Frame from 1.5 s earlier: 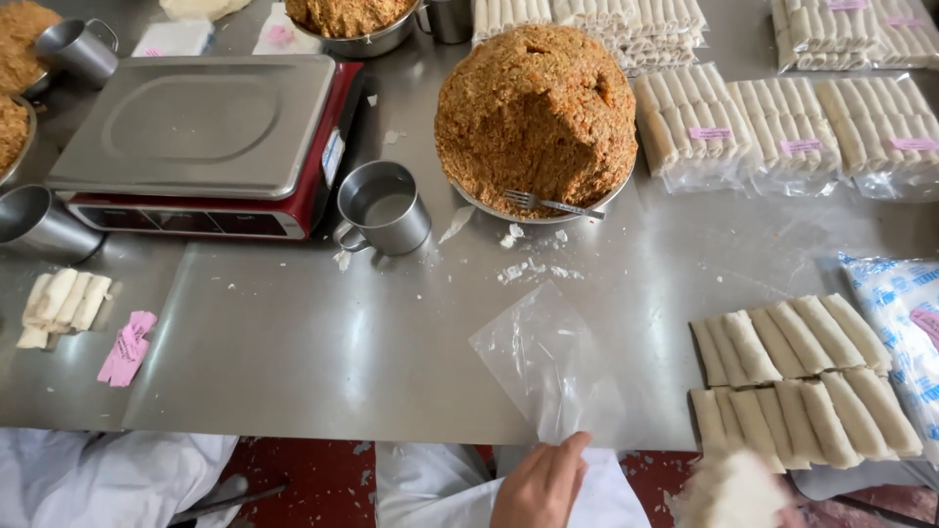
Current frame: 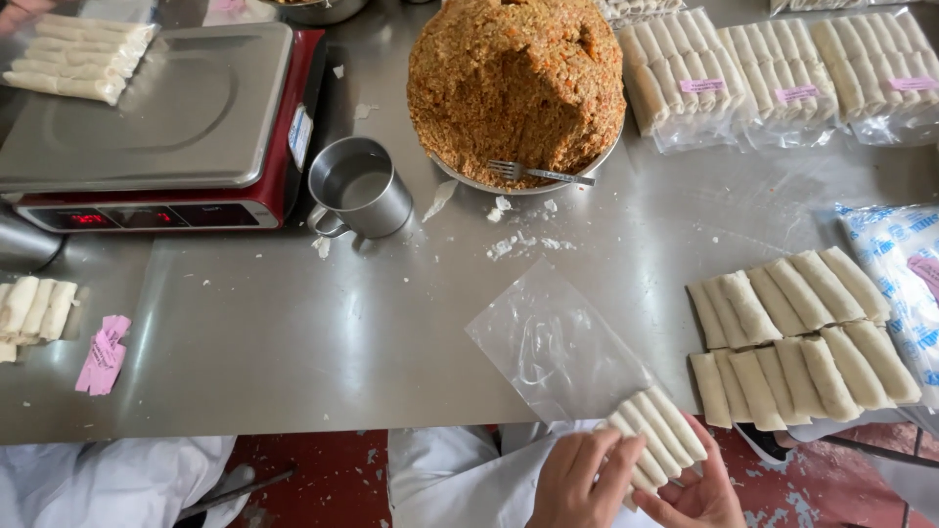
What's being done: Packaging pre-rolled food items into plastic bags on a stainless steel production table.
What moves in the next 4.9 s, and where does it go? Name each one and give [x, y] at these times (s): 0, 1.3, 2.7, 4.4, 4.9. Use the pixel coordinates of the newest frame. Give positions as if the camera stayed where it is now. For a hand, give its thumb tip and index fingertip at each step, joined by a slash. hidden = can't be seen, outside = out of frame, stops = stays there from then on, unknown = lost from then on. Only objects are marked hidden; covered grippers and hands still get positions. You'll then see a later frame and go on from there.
clear plastic bag: [575, 367] [623, 343] [579, 349] stops
bunch of spring rolls: [656, 437] [619, 331] [565, 319] stops
bunch of spring rolls: hidden hidden hidden [612, 369] [606, 349]
left hand: [612, 448]/[636, 446] [638, 436]/[643, 424] [663, 385]/[669, 375] [628, 365]/[638, 356] [570, 339]/[592, 333]
right hand: [643, 496]/[679, 415] [618, 409]/[639, 363] [844, 283]/[839, 270] [697, 340]/[701, 343] [619, 361]/[639, 306]

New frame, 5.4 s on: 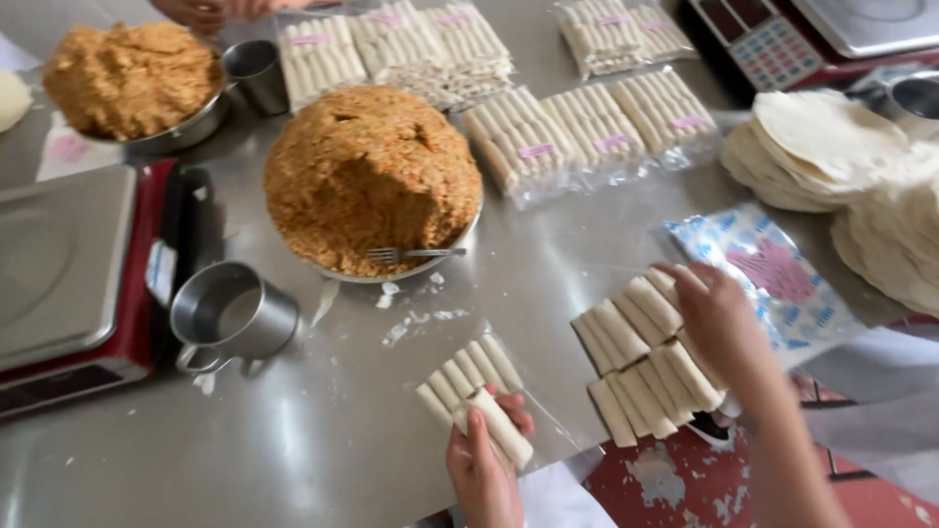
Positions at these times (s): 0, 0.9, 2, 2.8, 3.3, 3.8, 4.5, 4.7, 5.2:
bunch of spring rolls: [496, 428] [517, 403] [521, 411] [526, 421] [520, 417] [516, 410] [516, 406] [511, 415] [522, 423]
left hand: [477, 410]/[493, 387] [521, 395]/[513, 374] [535, 399]/[526, 377] [528, 415]/[518, 385] [529, 410]/[502, 386] [528, 404]/[503, 380] [538, 404]/[512, 385] [544, 415]/[508, 394] [533, 421]/[504, 394]
right hand: [669, 298]/[648, 274] [527, 420]/[517, 357] [641, 344]/[613, 318] [655, 291]/[641, 271] [660, 288]/[668, 282] [696, 272]/[701, 260] [543, 406]/[526, 350] [551, 417]/[527, 350] [630, 294]/[639, 290]

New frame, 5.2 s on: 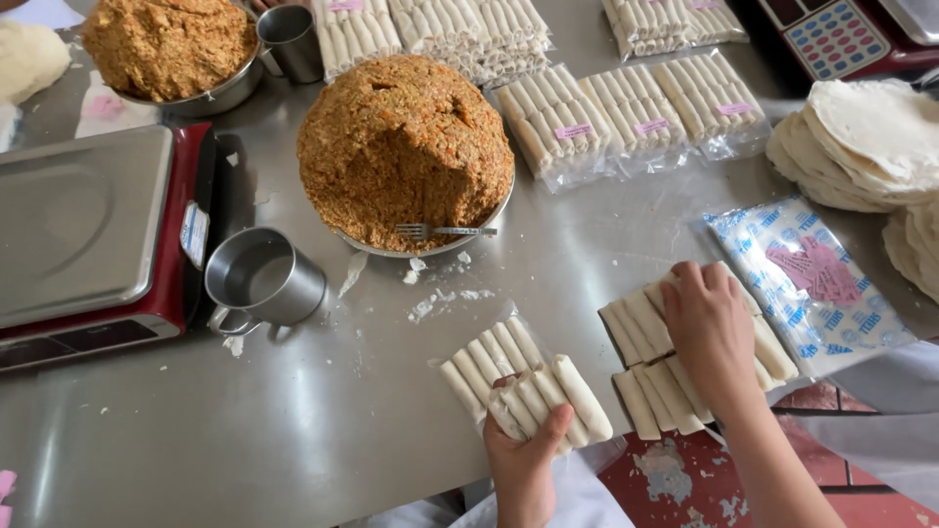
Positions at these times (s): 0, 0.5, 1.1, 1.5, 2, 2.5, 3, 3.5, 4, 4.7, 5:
clear plastic bag: [514, 387] [514, 387] [514, 387] [514, 387] [514, 387] [526, 392] [537, 400] [534, 397] [515, 394] stops
bunch of spring rolls: [550, 403] [536, 391] [550, 397] [549, 397] [537, 384] [672, 485] [619, 473] [600, 443] [539, 410] [535, 418] [535, 418]
left hand: [564, 403]/[533, 374] [548, 394]/[520, 368] [563, 397]/[530, 379] [567, 402]/[535, 380] [534, 395]/[513, 355] [577, 472]/[565, 428] [569, 500]/[584, 489] [600, 471]/[600, 471] [534, 484]/[545, 476] [548, 513]/outside [552, 493]/[555, 527]
right hand: [669, 282]/[679, 280] [663, 302]/[677, 281] [591, 383]/[564, 334] [578, 396]/[551, 338] [551, 430]/[574, 343] [683, 476]/[676, 418] outside/[638, 446] [601, 512]/[630, 430] [529, 467]/[560, 388] [534, 464]/[565, 397] [546, 457]/[566, 396]

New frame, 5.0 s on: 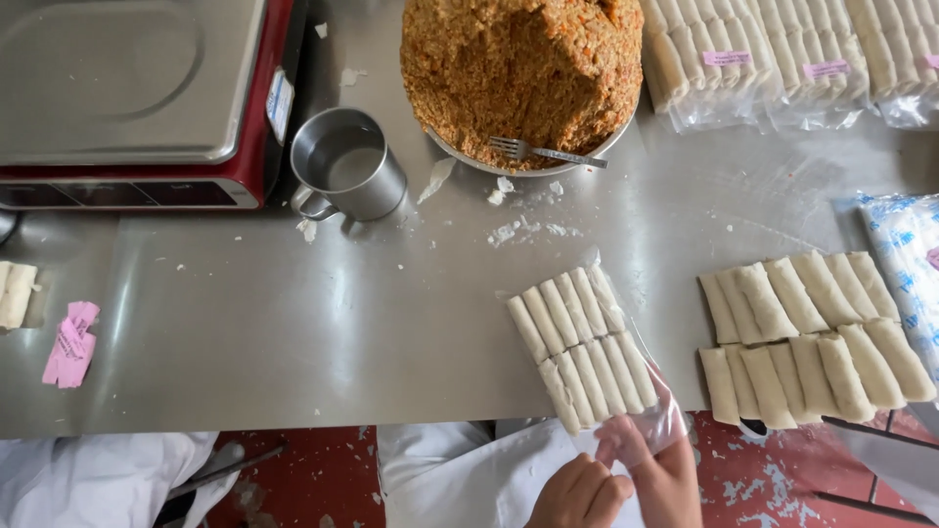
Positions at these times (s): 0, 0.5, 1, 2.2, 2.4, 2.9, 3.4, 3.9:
clear plastic bag: [587, 356] [597, 355] [376, 202] [174, 109] [238, 168] [551, 344] stops
bunch of spring rolls: [565, 312] [569, 313] [360, 208] [140, 87] [218, 148] [528, 300] stops
bunch of spring rolls: [599, 380] [610, 378] [425, 196] [201, 119] [260, 179] [564, 365] stops
left hand: [617, 462]/[614, 495] [525, 426]/[514, 419] [329, 348]/[324, 343] [324, 353]/[320, 347] [334, 351]/[331, 340] [475, 387]/[477, 380] [467, 382]/[464, 377] [485, 404]/[486, 399]
right hand: [614, 425]/[643, 366] [637, 406]/[633, 386] [270, 104]/[194, 74] [200, 130]/[125, 66] [201, 114]/[161, 118] [650, 420]/[608, 394] outside outside

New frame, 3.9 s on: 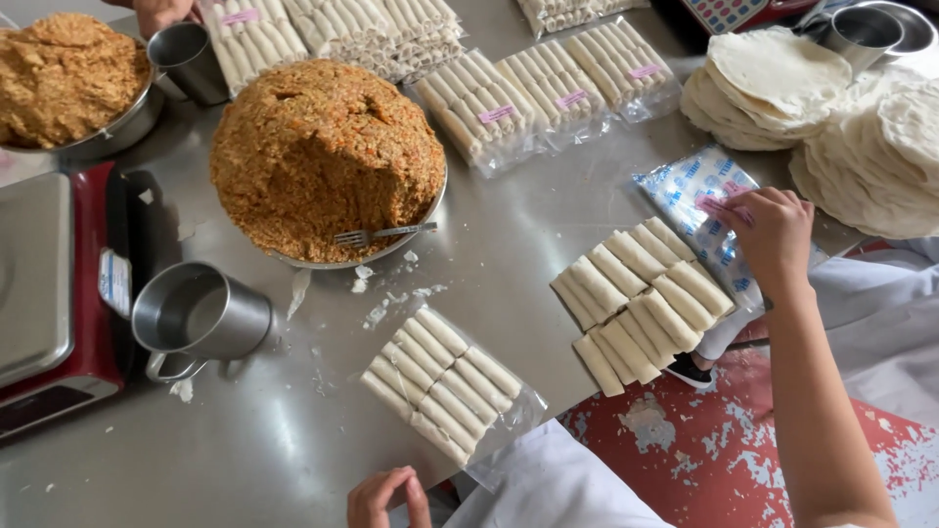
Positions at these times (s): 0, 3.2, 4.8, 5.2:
clear plastic bag: [449, 393] [547, 85] [554, 90] [554, 90]
bunch of spring rolls: [415, 362] [531, 59] stops
bunch of spring rolls: [468, 405] [553, 91] [563, 99] [563, 99]
clear plastic bag: hidden hidden [841, 282] [737, 339]
pink paper label: [729, 208] [564, 87] [572, 90] [572, 90]
right hand: [718, 214]/[728, 205] [578, 99]/[567, 92] [860, 239]/[883, 225] unknown

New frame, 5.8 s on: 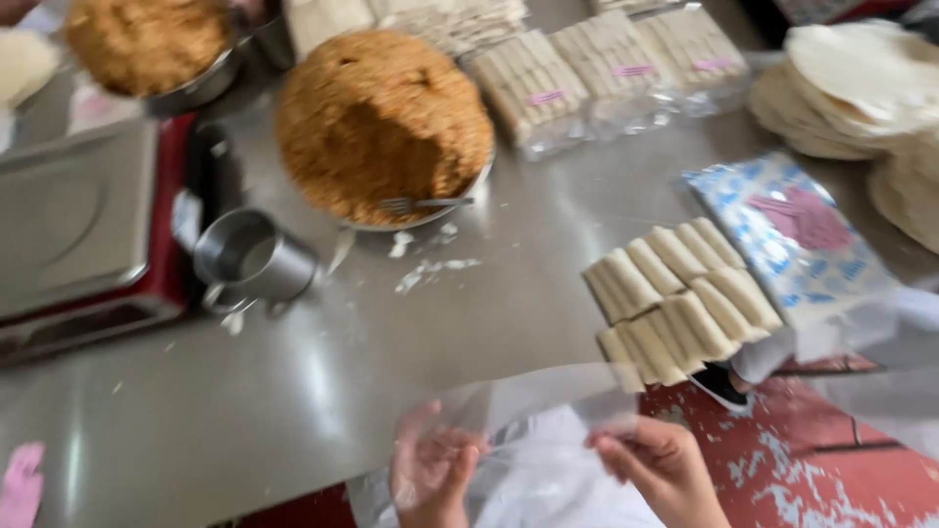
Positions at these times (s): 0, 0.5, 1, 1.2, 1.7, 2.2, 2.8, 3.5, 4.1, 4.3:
clear plastic bag: [521, 433] [544, 430] [544, 417] [549, 417] [561, 417] [530, 414] [451, 455] [467, 375] [454, 352] [454, 352]
blue and white pack of bags: [785, 235] [785, 235] [792, 233] [790, 232] [780, 217] [760, 197] stops
single spring roll: hidden hidden hidden hidden hidden hidden hidden hidden [601, 364] [559, 364]
left hand: [485, 452]/[449, 407] [486, 448]/[491, 441] [468, 456]/[487, 441] [489, 453]/[501, 453] [499, 445]/[511, 442] [470, 438]/[478, 434] [389, 460]/[415, 454] [420, 339]/[405, 370] [611, 373]/[600, 326] [564, 348]/[581, 342]
right hand: [597, 452]/[593, 461] [858, 325]/[890, 321] [845, 301]/[879, 302] [835, 292]/[859, 300] [819, 276]/[819, 288] [745, 354]/[763, 296] [497, 440]/[491, 401] [548, 383]/[545, 391] [627, 354]/[629, 335] [729, 293]/[746, 269]

